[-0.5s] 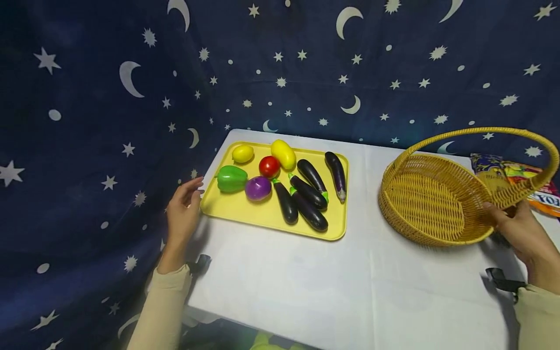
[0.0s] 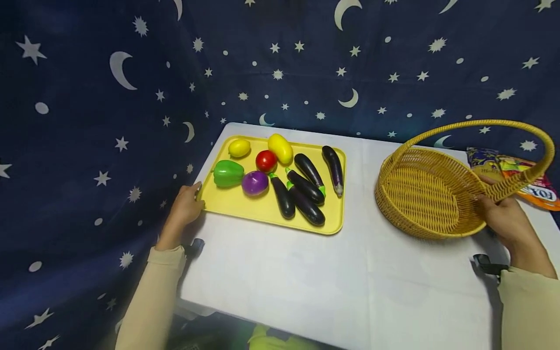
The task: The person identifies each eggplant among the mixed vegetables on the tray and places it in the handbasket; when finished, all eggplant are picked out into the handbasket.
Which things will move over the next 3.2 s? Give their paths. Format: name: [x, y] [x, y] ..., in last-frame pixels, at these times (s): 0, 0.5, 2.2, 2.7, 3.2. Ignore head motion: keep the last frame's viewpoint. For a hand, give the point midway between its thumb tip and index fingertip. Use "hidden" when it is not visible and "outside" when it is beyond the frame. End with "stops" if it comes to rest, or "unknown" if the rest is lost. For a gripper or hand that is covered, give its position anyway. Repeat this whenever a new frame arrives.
yellow plastic tray: [273, 184] [274, 186] [280, 208] stops
wicker basket with handle: [431, 192] [432, 194] [426, 204] [424, 209] [423, 209]
left hand: [200, 192] [198, 197] [196, 201] [195, 206] [196, 207]
right hand: [486, 184] [489, 184] [484, 198] [483, 203] [480, 202]

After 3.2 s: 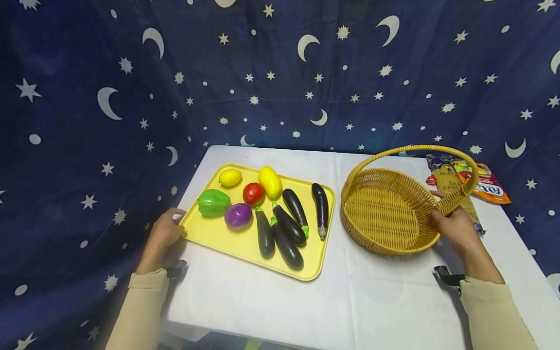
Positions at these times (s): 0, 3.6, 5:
dark eggplant with green stem: [265, 233] [346, 218] [404, 192]
left hand: [181, 224] [351, 225] [412, 194]

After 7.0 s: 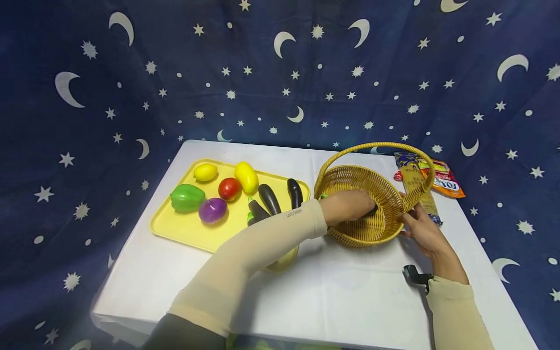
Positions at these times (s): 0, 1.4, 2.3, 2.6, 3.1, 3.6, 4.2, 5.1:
dark eggplant with green stem: [350, 203] [352, 191] stops
dark eggplant with green stem: [252, 221] [262, 249] [264, 234] [282, 211] [367, 194] [396, 195] [375, 197] [370, 200]
left hand: [367, 208] [266, 244] [268, 235] [288, 213] [372, 195] [398, 196] [375, 200] [371, 195]

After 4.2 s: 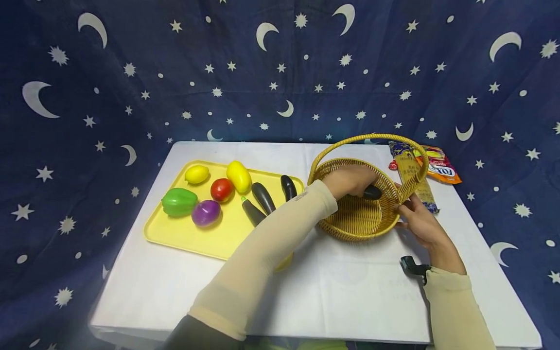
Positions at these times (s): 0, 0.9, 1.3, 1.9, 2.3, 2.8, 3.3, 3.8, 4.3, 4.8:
dark eggplant with green stem: [367, 192] [362, 194] [360, 194] [360, 195] [360, 195] [345, 196] stops
dark eggplant with green stem: [254, 213] [254, 213] [254, 213] [254, 213] [254, 213] [254, 213] [254, 213] [254, 213] [225, 238] [231, 228]
left hand: [368, 193] [364, 188] [367, 184] [369, 186] [373, 183] [372, 194] [303, 203] [268, 226] [257, 236] [270, 219]

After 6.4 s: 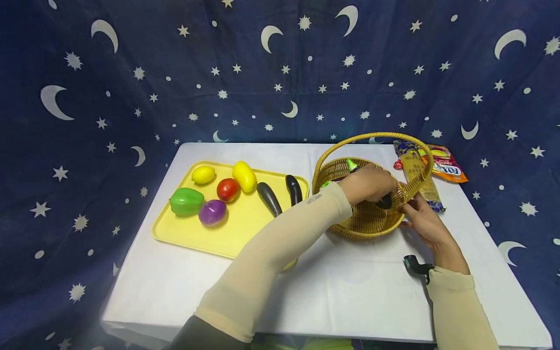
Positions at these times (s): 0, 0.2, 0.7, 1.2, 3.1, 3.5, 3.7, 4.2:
dark eggplant with green stem: [374, 191] [372, 197] [370, 207] hidden hidden [356, 204] stops
left hand: [388, 200] [385, 202] [383, 206] [375, 206] [386, 201] [318, 188] [289, 185] [271, 198]

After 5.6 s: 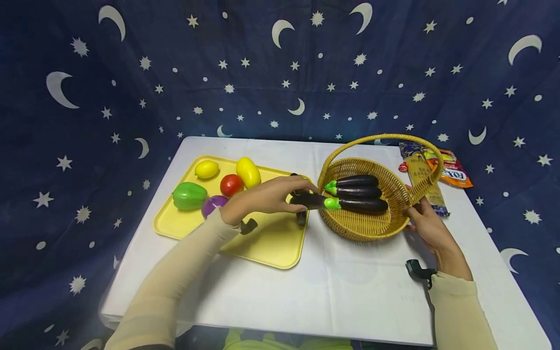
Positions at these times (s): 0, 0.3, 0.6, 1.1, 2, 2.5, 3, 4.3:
dark eggplant with green stem: [310, 201] [342, 199] [379, 203] [381, 197] [380, 207] [379, 215] [372, 220] [362, 222]
left hand: [313, 203] [344, 201] [376, 203] [377, 198] [374, 203] [372, 216] [369, 219] [405, 184]

